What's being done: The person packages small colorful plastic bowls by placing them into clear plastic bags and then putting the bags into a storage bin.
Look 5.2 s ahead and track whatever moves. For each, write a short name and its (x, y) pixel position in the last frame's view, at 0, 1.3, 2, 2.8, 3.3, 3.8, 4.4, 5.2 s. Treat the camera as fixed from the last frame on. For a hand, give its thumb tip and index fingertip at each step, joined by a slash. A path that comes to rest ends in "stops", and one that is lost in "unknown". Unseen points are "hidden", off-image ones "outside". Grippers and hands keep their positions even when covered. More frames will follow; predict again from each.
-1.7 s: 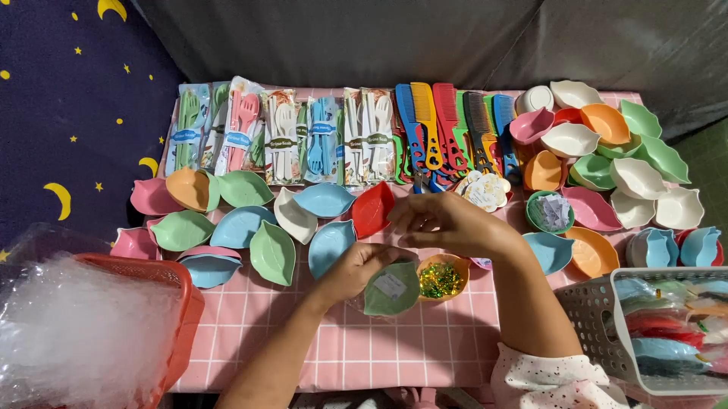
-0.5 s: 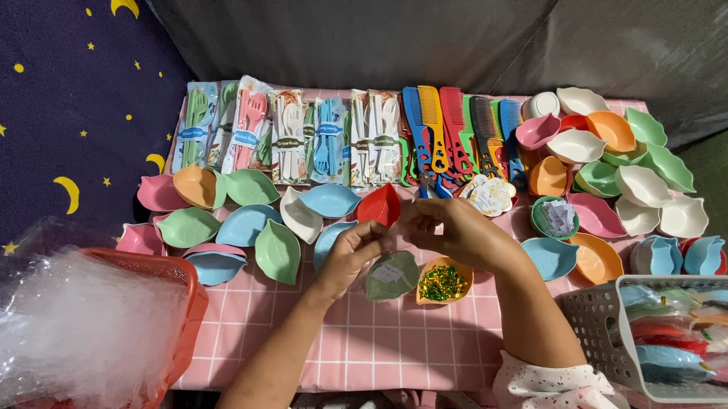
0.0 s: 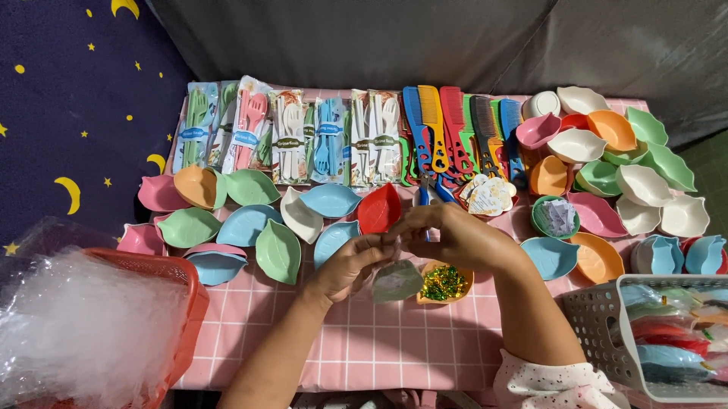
green leaf-shaped bowl in clear plastic bag: (396, 281) (385, 267) (383, 273) (389, 272) (388, 284) (386, 292) (396, 271) (385, 267)
left hand: (392, 250)/(393, 250) (380, 232)/(381, 226) (377, 231)/(376, 230) (393, 243)/(396, 234) (395, 255)/(394, 249) (387, 251)/(393, 250) (395, 248)/(394, 240) (373, 235)/(373, 232)
right hand: (403, 247)/(394, 246) (398, 236)/(391, 237) (389, 240)/(386, 236) (403, 240)/(394, 240) (399, 245)/(388, 243) (400, 254)/(396, 253) (400, 246)/(395, 243) (390, 246)/(385, 244)

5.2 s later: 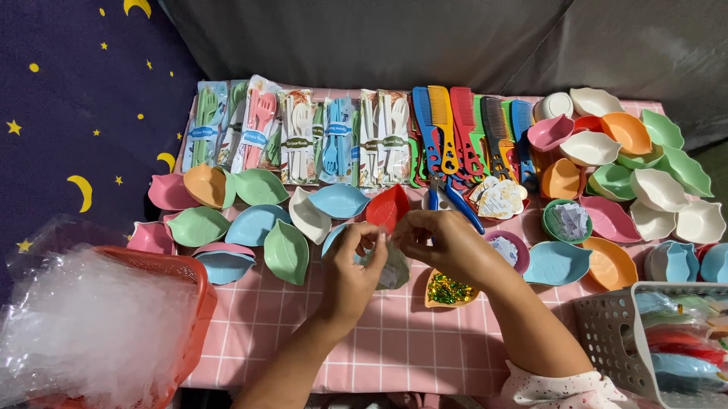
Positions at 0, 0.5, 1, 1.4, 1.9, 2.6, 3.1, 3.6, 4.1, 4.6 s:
green leaf-shaped bowl in clear plastic bag: (394, 269) (397, 267) (394, 269) (393, 271) (396, 262) (388, 278) (389, 274) (385, 249) (400, 259) (394, 265)
left hand: (382, 238)/(383, 234) (388, 242)/(386, 233) (388, 243)/(385, 237) (378, 238)/(380, 241) (380, 238)/(384, 228) (382, 237)/(377, 223) (383, 235)/(393, 231) (353, 218)/(363, 215) (374, 225)/(381, 223) (367, 226)/(372, 231)
right hand: (399, 248)/(394, 246) (398, 242)/(386, 235) (397, 241)/(379, 231) (386, 248)/(387, 238) (401, 238)/(390, 235) (394, 236)/(382, 228) (395, 228)/(384, 214) (372, 276)/(390, 209) (383, 282)/(409, 227) (466, 278)/(465, 271)

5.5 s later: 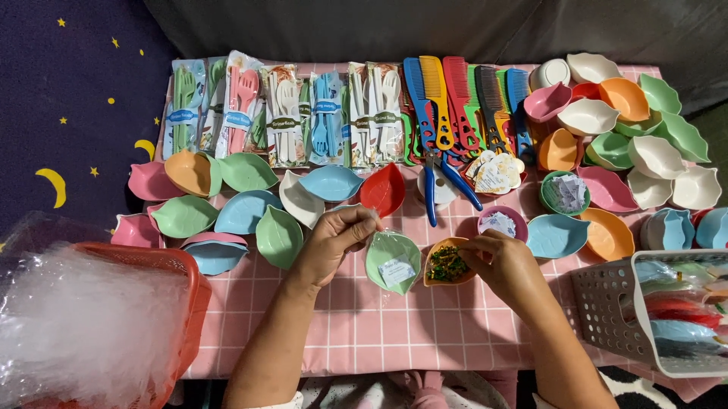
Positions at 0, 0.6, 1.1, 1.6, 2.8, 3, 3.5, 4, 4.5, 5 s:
green leaf-shaped bowl in clear plastic bag: (392, 262) (395, 271) (396, 274) (402, 292) hidden hidden hidden (407, 253) stops
small metallic twist tie: hidden hidden (459, 245) (464, 250) (404, 225) (407, 227) stops
left hand: (376, 220)/(381, 227) (387, 229)/(389, 238) (389, 233)/(388, 242) (407, 261)/(409, 268) (396, 234)/(402, 234) (396, 232)/(401, 232) (403, 237)/(407, 232) (397, 224)/(401, 222) (403, 231)/(406, 221) (401, 232)/(409, 217)
right hand: (463, 256)/(462, 249) (463, 261)/(464, 251) (461, 253)/(460, 244) (469, 257)/(466, 245) (414, 227)/(411, 225) (409, 229)/(415, 229) (415, 229)/(419, 228) (411, 231)/(413, 230) (408, 231)/(409, 232) (415, 229)/(411, 224)

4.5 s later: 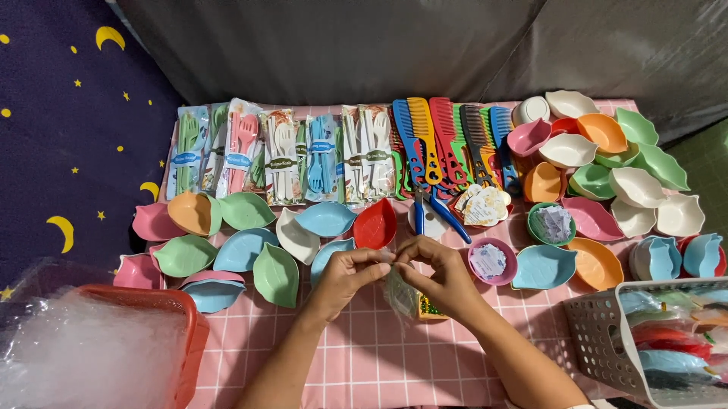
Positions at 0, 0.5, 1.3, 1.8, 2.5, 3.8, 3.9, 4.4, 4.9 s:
green leaf-shaped bowl in clear plastic bag: (402, 292) (400, 288) (391, 286) (389, 284) (394, 266) (376, 296) (380, 291) (371, 266) (363, 262)
left hand: (391, 267)/(394, 256) (390, 267)/(397, 252) (388, 263)/(393, 251) (384, 258)/(375, 249) (385, 265)/(387, 250) (391, 276)/(392, 261) (387, 274)/(387, 261) (382, 259)/(375, 246) (380, 258)/(372, 248)
right hand: (395, 266)/(396, 268) (402, 264)/(399, 259) (393, 268)/(393, 264) (400, 262)/(400, 261) (405, 258)/(405, 260) (380, 274)/(371, 268) (380, 268)/(378, 269) (380, 245)/(369, 240) (379, 246)/(367, 242)

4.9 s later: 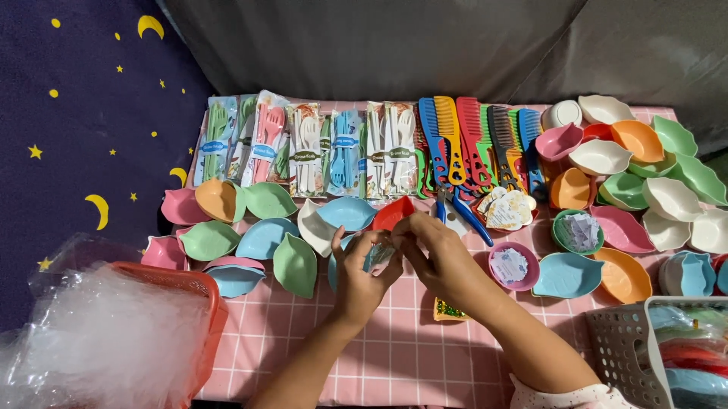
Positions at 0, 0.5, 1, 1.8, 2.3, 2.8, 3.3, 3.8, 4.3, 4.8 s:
green leaf-shaped bowl in clear plastic bag: (384, 257) (395, 265) (403, 280) (354, 238) (379, 246) (383, 249) (391, 250) (387, 256) (398, 253) (398, 250)
left hand: (402, 254)/(394, 244) (407, 260)/(401, 248) (398, 253)/(405, 247) (317, 218)/(322, 216) (357, 229)/(356, 223) (365, 233)/(360, 224) (371, 236)/(372, 231) (371, 236)/(373, 235) (359, 225)/(360, 224) (353, 223)/(354, 226)
right hand: (401, 242)/(390, 238) (403, 242)/(393, 239) (413, 246)/(400, 244) (373, 273)/(384, 222) (370, 269)/(374, 214) (391, 253)/(378, 223) (369, 244)/(378, 240) (378, 248)/(380, 246) (394, 236)/(389, 220) (408, 288)/(413, 221)

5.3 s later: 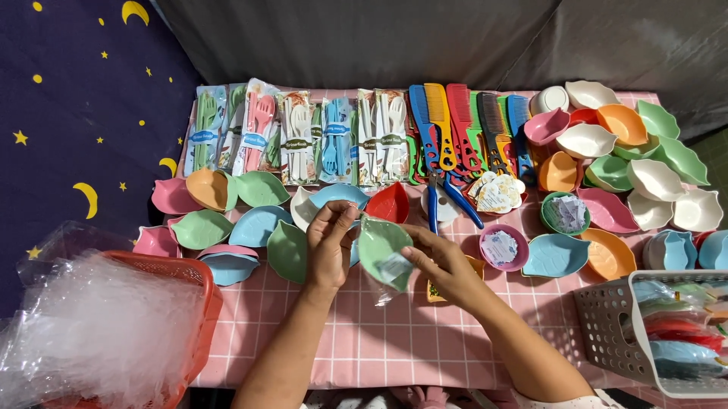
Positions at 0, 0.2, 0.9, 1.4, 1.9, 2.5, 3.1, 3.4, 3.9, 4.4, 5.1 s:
green leaf-shaped bowl in clear plastic bag: (384, 252) (402, 237) (418, 215) (416, 218) (426, 220) (501, 275) (711, 330) (719, 334) (712, 326) (660, 318) (657, 314)
left hand: (351, 209)/(350, 209) (360, 211)/(343, 181) (403, 241)/(403, 219) (401, 240)/(396, 216) (404, 240)/(399, 211) (463, 288)/(478, 256) (675, 351)/(711, 310) (655, 333)/(690, 310) (649, 319)/(673, 307) (572, 299)/(577, 275) (439, 292)/(448, 271)
right hand: (402, 252)/(391, 226) (414, 242)/(410, 221) (426, 224)/(433, 198) (432, 226)/(434, 198) (439, 228)/(440, 204) (521, 296)/(510, 256) outside/(710, 310) (717, 351)/(700, 299) (694, 343)/(698, 320) (654, 338)/(675, 321) (664, 347)/(667, 318)

